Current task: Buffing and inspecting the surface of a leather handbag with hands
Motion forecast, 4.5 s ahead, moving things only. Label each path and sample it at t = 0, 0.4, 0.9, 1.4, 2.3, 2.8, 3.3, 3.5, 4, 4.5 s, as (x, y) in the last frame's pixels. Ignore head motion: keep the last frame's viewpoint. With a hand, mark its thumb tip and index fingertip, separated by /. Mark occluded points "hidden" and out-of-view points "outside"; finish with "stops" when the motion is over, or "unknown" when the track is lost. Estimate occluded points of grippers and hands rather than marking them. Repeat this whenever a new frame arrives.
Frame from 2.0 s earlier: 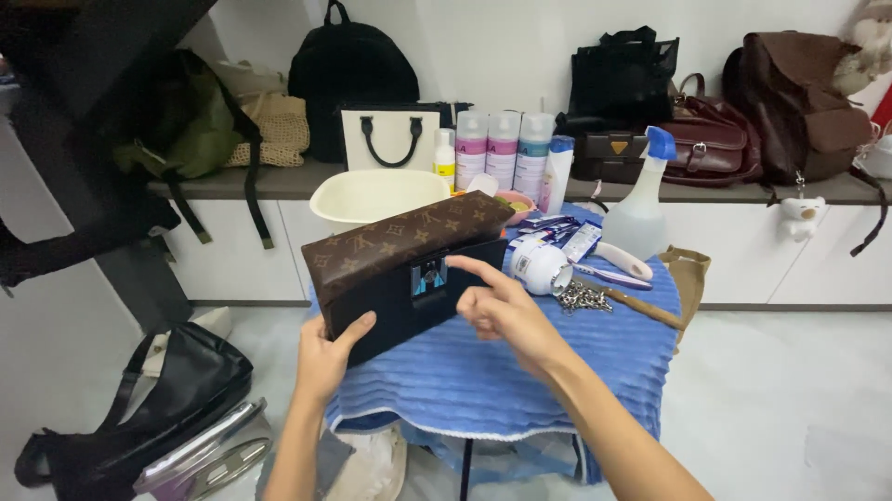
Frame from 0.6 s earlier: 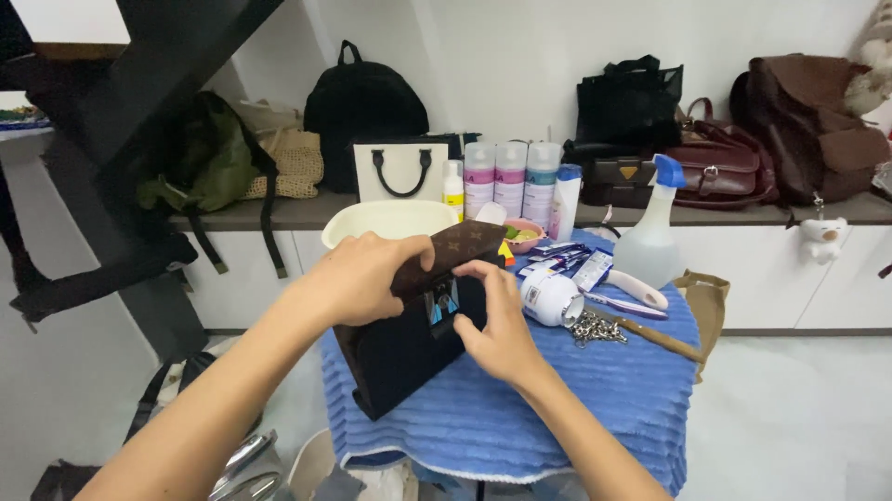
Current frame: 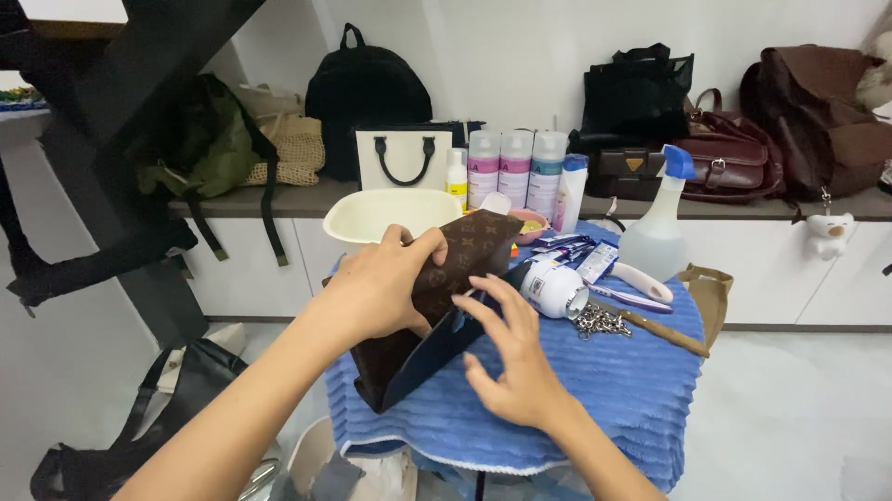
left hand: (426, 336)/(431, 264) (424, 340)/(432, 268) (422, 337)/(432, 268) (400, 314)/(433, 272) (398, 309)/(431, 271) (395, 303)/(430, 269) (405, 302)/(431, 266) (404, 304)/(430, 267) (397, 298)/(428, 266) (396, 300)/(428, 267)
right hand: (471, 359)/(454, 303) (499, 336)/(486, 299) (454, 386)/(437, 349) (409, 456)/(394, 396) (411, 386)/(421, 322) (374, 456)/(386, 352) (447, 339)/(466, 277) (443, 344)/(437, 312) (402, 426)/(396, 355) (389, 411)/(402, 334)

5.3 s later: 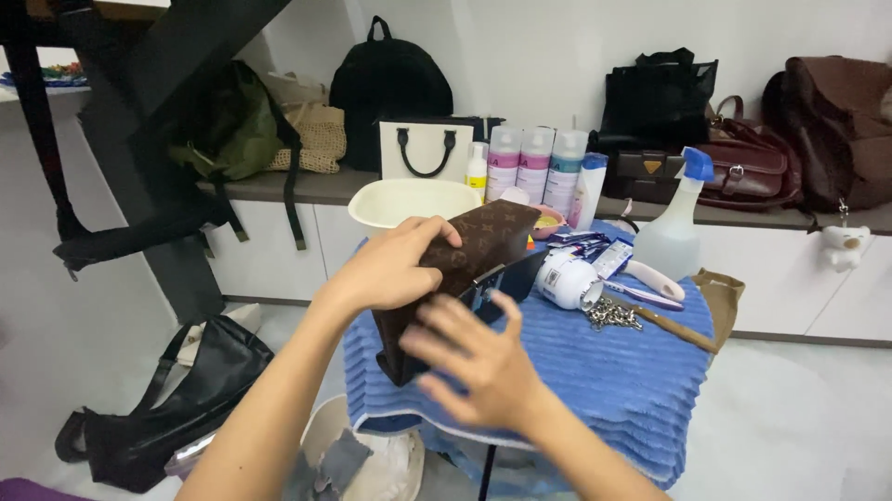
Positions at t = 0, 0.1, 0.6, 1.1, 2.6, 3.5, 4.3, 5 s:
brown monogram handbag with black flap: (453, 289) (453, 288) (449, 285) (453, 225) (501, 249) (494, 246) (494, 244) (509, 256)
left hand: (425, 275)/(454, 248) (428, 275)/(453, 246) (404, 323)/(399, 296) (445, 176)/(421, 198) (487, 192)/(493, 141) (488, 198)/(468, 147) (490, 200)/(476, 156) (437, 158)/(477, 161)
right hand: (422, 377)/(405, 342) (430, 367)/(439, 306) (411, 406)/(397, 370) (490, 332)/(482, 282) (551, 259)/(554, 198) (443, 280)/(475, 209) (482, 253)/(532, 202) (432, 220)/(466, 185)

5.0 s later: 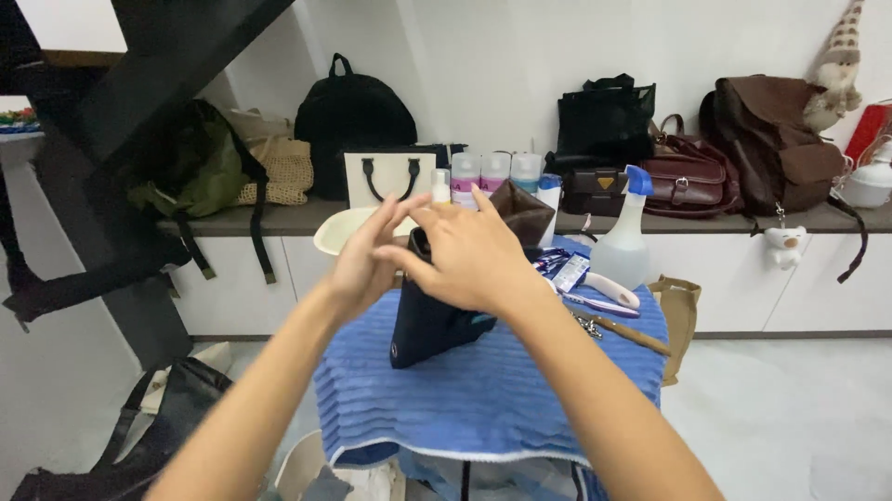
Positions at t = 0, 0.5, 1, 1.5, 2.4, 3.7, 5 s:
brown monogram handbag with black flap: (457, 281) (441, 269) (446, 266) (451, 269) (434, 270) (438, 269) (423, 276)
left hand: (380, 194)/(423, 193) (421, 279)/(405, 249) (409, 279)/(398, 257) (397, 281)/(398, 267) (406, 265)/(395, 245) (405, 266)/(400, 251) (379, 252)/(374, 266)
right hand: (378, 253)/(412, 217) (433, 253)/(426, 240) (346, 258)/(373, 222) (335, 222)/(399, 226) (488, 242)/(483, 215) (484, 308)/(490, 263) (552, 341)/(537, 323)

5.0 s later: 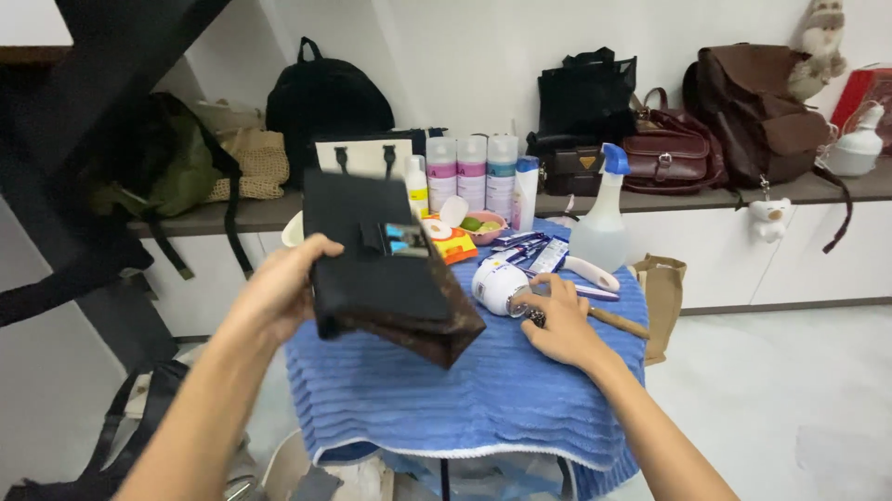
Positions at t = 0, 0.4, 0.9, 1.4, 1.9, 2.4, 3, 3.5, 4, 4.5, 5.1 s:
brown monogram handbag with black flap: (387, 267) (400, 325) (427, 342) (434, 339) (430, 340) (432, 340) (438, 337) (441, 333) (441, 337) (436, 337) (434, 337)
left hand: (338, 244)/(336, 259) (363, 259)/(365, 243) (402, 364)/(429, 258) (452, 381)/(459, 280) (433, 397)/(460, 280) (434, 391)/(466, 277) (438, 385)/(468, 280) (440, 385)/(471, 281) (442, 384)/(470, 282) (435, 381)/(462, 281) (435, 378)/(457, 281)
right hand: (527, 327)/(512, 309) (527, 327)/(514, 303) (552, 310)/(540, 290) (481, 405)/(458, 352) (443, 403)/(428, 358) (457, 374)/(456, 298) (452, 388)/(462, 318) (491, 413)/(496, 347) (500, 420)/(503, 343) (503, 437)/(484, 369) (514, 438)/(490, 390)

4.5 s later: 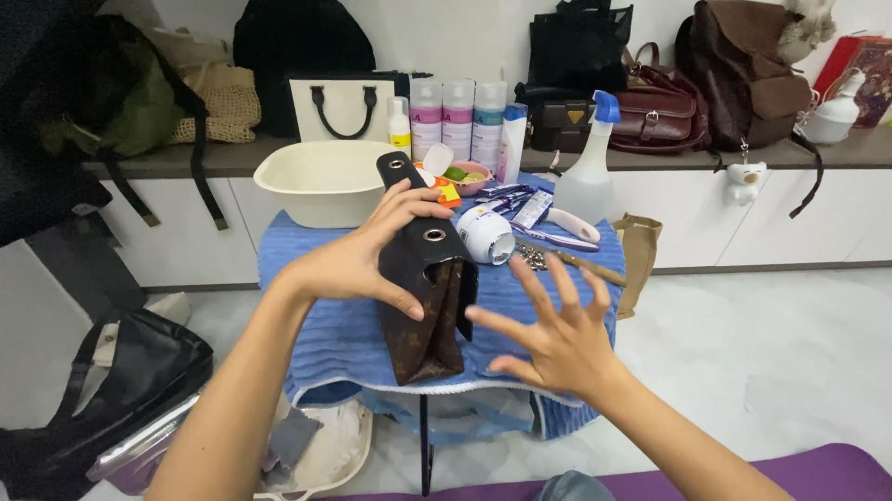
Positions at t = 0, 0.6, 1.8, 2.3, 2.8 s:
right hand: (487, 371)/(470, 307) (495, 375)/(474, 329) (405, 301)/(447, 219) (429, 327)/(441, 241) (420, 356)/(422, 262)

